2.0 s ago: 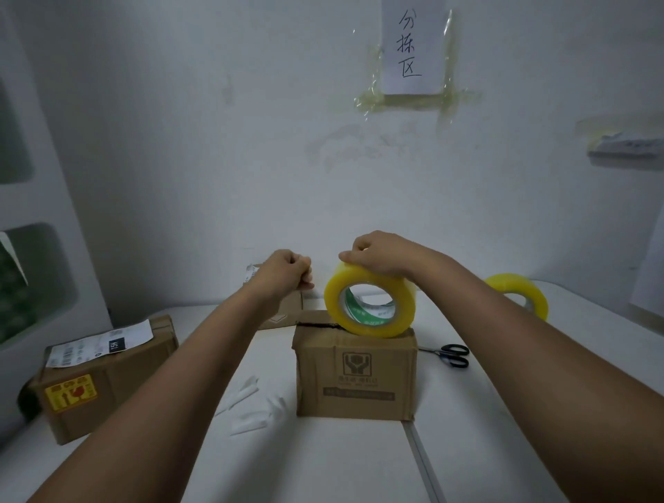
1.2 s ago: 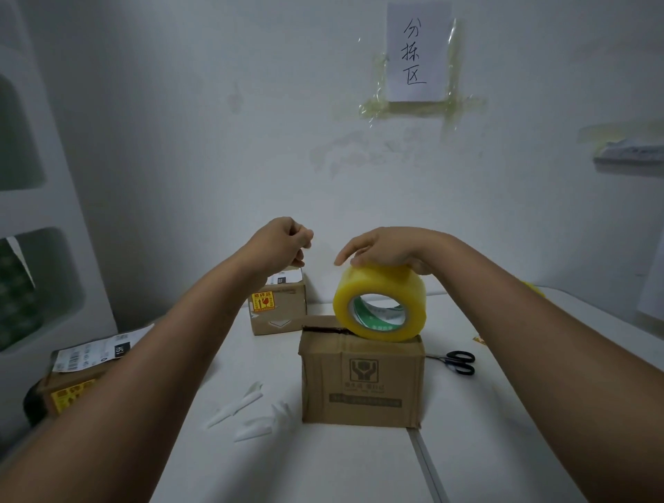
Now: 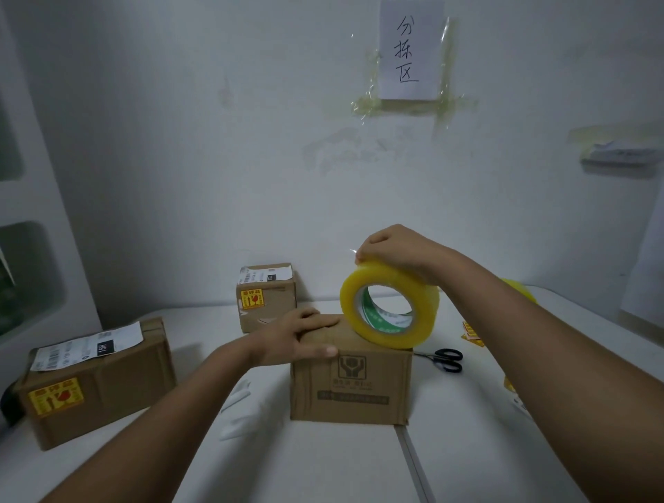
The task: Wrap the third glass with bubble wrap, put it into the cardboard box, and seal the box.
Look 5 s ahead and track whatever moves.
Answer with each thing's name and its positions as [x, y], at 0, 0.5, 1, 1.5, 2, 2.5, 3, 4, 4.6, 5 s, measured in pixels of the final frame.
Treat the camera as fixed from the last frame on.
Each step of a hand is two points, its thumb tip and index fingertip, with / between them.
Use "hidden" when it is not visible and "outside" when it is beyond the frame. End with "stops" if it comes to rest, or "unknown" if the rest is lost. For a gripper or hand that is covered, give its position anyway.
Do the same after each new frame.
brown cardboard box with printed logo: [351, 375] [385, 405] stops
yellow tape roll with green core: [389, 304] [412, 320] [402, 326] [398, 327] [392, 328] [384, 327] [390, 322] [377, 321] [371, 322] [369, 325]
left hand: [337, 349]/[341, 316] [370, 374]/[355, 331] [365, 361]/[362, 339] [314, 331]/[330, 322] [305, 321]/[304, 342] [317, 333]/[311, 341] [312, 332]/[307, 342] [290, 340]/[294, 350] [243, 318]/[243, 326] [277, 362]/[279, 374]
right hand: [357, 253]/[353, 259] [354, 277]/[354, 282] [343, 296]/[348, 299] [340, 301]/[346, 302] [335, 307]/[343, 307] [324, 299]/[350, 299] [354, 262]/[385, 278] [331, 269]/[359, 271] [322, 278]/[346, 274] [318, 281]/[347, 277]

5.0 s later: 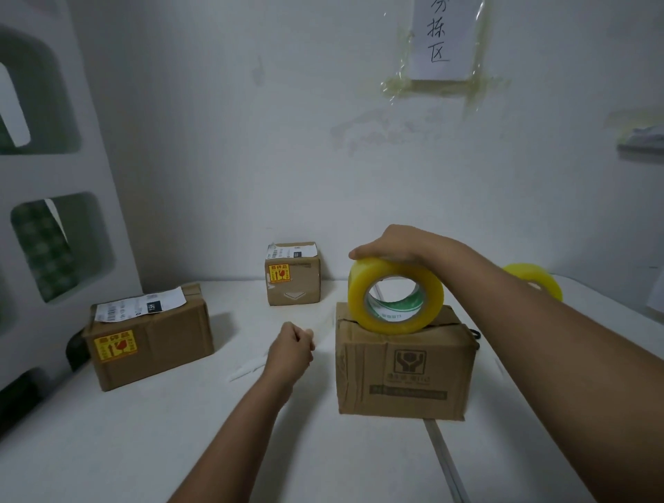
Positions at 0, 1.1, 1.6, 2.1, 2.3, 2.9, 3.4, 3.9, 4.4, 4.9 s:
brown cardboard box with printed logo: [405, 366] [405, 366] [406, 366] [405, 364] [404, 365] [402, 363] [400, 360] [402, 359] [401, 359] [395, 348]
yellow tape roll with green core: [395, 296] [395, 296] [394, 296] [389, 286] [388, 286] [453, 287] [501, 302] [513, 341] [508, 356] [499, 368]
left hand: [306, 328]/[308, 339] [318, 324]/[318, 306] [376, 329]/[365, 305] [386, 336]/[387, 300] [387, 338]/[382, 292] [384, 336]/[368, 299] [378, 335]/[369, 300] [381, 335]/[368, 298] [380, 336]/[367, 298] [375, 322]/[366, 291]
right hand: [349, 253]/[376, 251] [350, 251]/[375, 254] [350, 250]/[376, 254] [385, 231]/[385, 268] [402, 233]/[396, 267] [427, 228]/[460, 246] [450, 256]/[488, 257] [459, 299]/[502, 303] [460, 308]/[508, 319] [454, 310]/[489, 339]

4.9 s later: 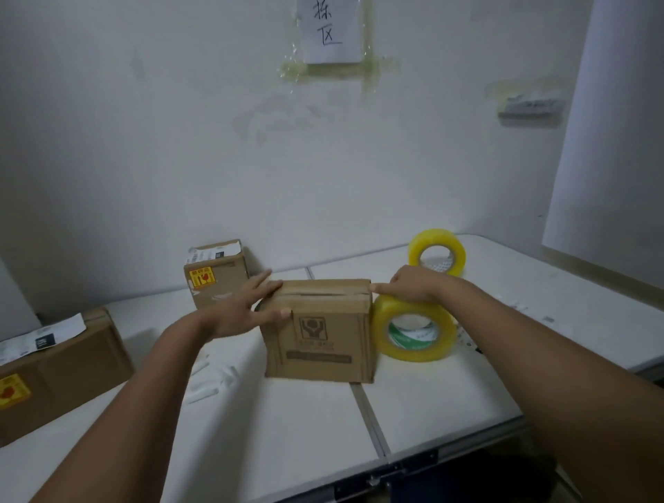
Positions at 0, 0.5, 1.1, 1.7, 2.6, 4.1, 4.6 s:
brown cardboard box with printed logo: [319, 330] [312, 317] [295, 293] [297, 294] [297, 289] [298, 284] [296, 284]
yellow tape roll with green core: [413, 328] [382, 346] [337, 345] [340, 354] [335, 353] [320, 343] [313, 358]
black-handled scissors: [391, 304] [391, 304] [391, 304] [391, 304] [376, 306] [304, 268] [301, 269]
left hand: [291, 310]/[284, 280] [302, 284]/[297, 270] [316, 283]/[319, 276] [316, 288]/[317, 275] [319, 294]/[317, 273] [315, 314]/[313, 296] [308, 313]/[310, 313]
right hand: [366, 283]/[400, 303] [358, 302]/[360, 312] [320, 297]/[319, 313] [316, 314]/[328, 329] [379, 309]/[387, 300] [310, 287]/[303, 267] [305, 285]/[300, 266]

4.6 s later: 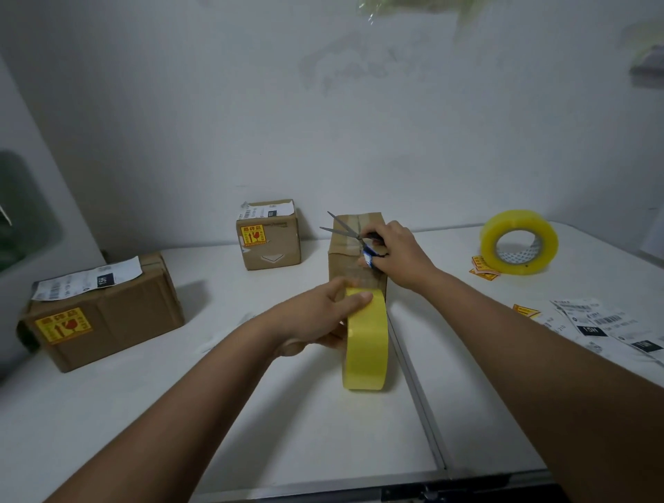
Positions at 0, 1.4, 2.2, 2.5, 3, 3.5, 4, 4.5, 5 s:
yellow tape roll with green core: [365, 339] [365, 355] [366, 355] [366, 357] [365, 360] [412, 343] [464, 279] [453, 270] [449, 268]
black-handled scissors: [362, 240] [425, 292] [414, 287] [409, 301] [417, 338] [428, 332] stops
left hand: [371, 291]/[371, 291] [367, 291]/[372, 299] [365, 291]/[369, 296] [366, 292]/[372, 295] [369, 300]/[377, 302] [421, 302]/[411, 281] [434, 248]/[440, 257] [416, 299]/[413, 280] [422, 305]/[414, 298]
right hand: [363, 258]/[360, 236] [416, 301]/[417, 304] [411, 300]/[400, 300] [405, 313]/[396, 312] [429, 351]/[414, 324] [436, 307]/[434, 307] [486, 254]/[470, 265] [454, 227]/[461, 240] [449, 228]/[455, 234]

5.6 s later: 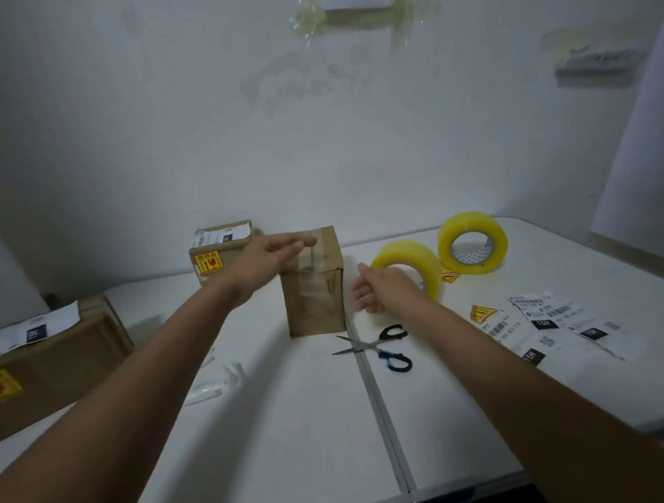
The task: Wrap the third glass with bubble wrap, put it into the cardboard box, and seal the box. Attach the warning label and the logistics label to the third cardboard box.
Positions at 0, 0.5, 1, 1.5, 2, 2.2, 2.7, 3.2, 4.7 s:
brown cardboard box with printed logo: [313, 282] [312, 278] [313, 276] [301, 281] [295, 292] [294, 297] [293, 300] [299, 296] [299, 296]
yellow and red warning sticker: [481, 313] [481, 313] [481, 313] [481, 313] [481, 313] [481, 313] [481, 313] [481, 313] [476, 282]
left hand: [303, 242]/[318, 240] [302, 253]/[320, 258] [316, 288]/[317, 258] [321, 297]/[310, 260] [264, 256]/[249, 252] [258, 268]/[246, 274] [266, 278]/[251, 278] [239, 324]/[239, 310] [440, 280]/[438, 261]
right hand: [359, 264]/[351, 289] [316, 299]/[317, 310] [321, 300]/[322, 312] [346, 307]/[335, 303] [319, 293]/[333, 273] [304, 291]/[344, 266] [320, 299]/[333, 282] [350, 293]/[366, 279] [469, 273]/[458, 254]

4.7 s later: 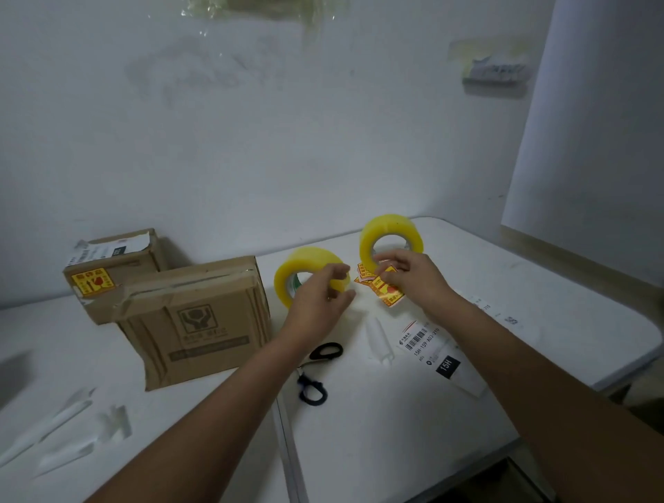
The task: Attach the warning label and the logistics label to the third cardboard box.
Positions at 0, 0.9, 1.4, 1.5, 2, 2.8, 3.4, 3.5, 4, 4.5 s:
yellow and red warning sticker: [388, 289] [236, 378] [207, 377] [218, 376] [212, 387] [209, 392] [215, 397] [220, 400] [222, 391] [210, 413]
left hand: [353, 289]/[351, 269] [222, 362]/[232, 361] [194, 361]/[194, 334] [215, 386]/[221, 366] [217, 398]/[228, 379] [208, 406]/[223, 383] [210, 409]/[226, 388] [215, 407]/[227, 386] [219, 398]/[219, 398] [213, 391]/[213, 408]
right hand: [384, 279]/[373, 260] [249, 349]/[249, 330] [243, 377]/[236, 383] [242, 379]/[235, 385] [236, 386]/[228, 389] [233, 390]/[223, 395] [232, 400]/[223, 403] [233, 400]/[225, 404] [235, 399]/[229, 401] [221, 418]/[222, 415]

